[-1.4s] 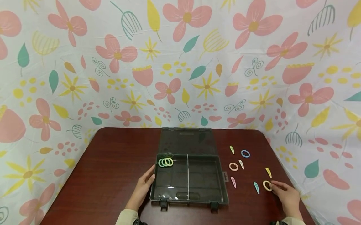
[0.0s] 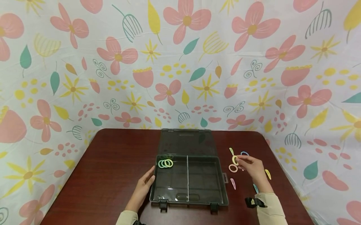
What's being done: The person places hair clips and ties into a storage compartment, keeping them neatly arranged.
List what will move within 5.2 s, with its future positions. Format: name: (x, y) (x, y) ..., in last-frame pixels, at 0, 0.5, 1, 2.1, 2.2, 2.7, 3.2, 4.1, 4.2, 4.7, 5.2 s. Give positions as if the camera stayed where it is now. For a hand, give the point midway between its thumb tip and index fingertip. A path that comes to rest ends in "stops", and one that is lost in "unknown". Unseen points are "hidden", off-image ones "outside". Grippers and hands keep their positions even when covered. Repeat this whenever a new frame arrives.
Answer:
yellow hair tie: (235, 160) (219, 154) (207, 151) (179, 157) (177, 158) (173, 160) (171, 160) (170, 162) stops
right hand: (242, 157) (229, 152) (216, 149) (188, 155) (186, 156) (181, 158) (179, 159) (178, 160) (178, 160) (179, 160) (184, 153)

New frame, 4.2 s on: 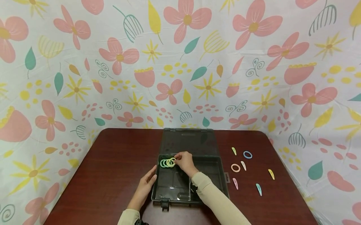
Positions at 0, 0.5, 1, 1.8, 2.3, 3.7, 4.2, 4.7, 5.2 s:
right hand: (180, 159) (180, 160) (186, 153) (219, 148) (239, 156) (241, 167) (240, 169) (243, 168) (245, 161)

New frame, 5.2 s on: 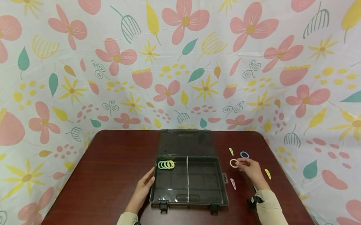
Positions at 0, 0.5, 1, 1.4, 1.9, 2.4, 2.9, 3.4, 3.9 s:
peach hair tie: (234, 163) (232, 152) (213, 152) (199, 152) (185, 155) (176, 159) (174, 161) stops
right hand: (242, 161) (240, 151) (222, 150) (208, 150) (194, 153) (184, 157) (181, 158) stops

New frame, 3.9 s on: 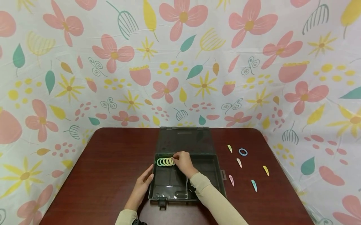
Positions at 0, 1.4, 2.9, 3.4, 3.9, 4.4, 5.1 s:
blue hair tie: (243, 152) (243, 152) (243, 152) (243, 151) (243, 152) (241, 151) (234, 144)
right hand: (179, 158) (217, 144) (252, 151) (251, 151) (251, 153) (251, 151) (245, 143)

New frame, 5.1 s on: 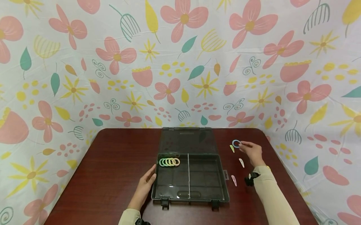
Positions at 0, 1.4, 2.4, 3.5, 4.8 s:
blue hair tie: (236, 144) (197, 149) (180, 155) (178, 158) (180, 162)
right hand: (247, 143) (206, 148) (188, 154) (183, 157) (198, 148)

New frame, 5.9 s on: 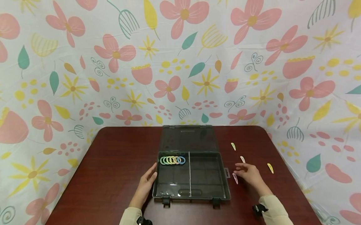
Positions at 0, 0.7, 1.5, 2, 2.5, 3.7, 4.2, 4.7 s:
pink hair clip: (235, 178) (236, 175) (236, 161) (217, 152) (198, 155) (191, 162) stops
right hand: (241, 169) (242, 173) (242, 159) (223, 151) (204, 155) (197, 161) (199, 160) (211, 149)

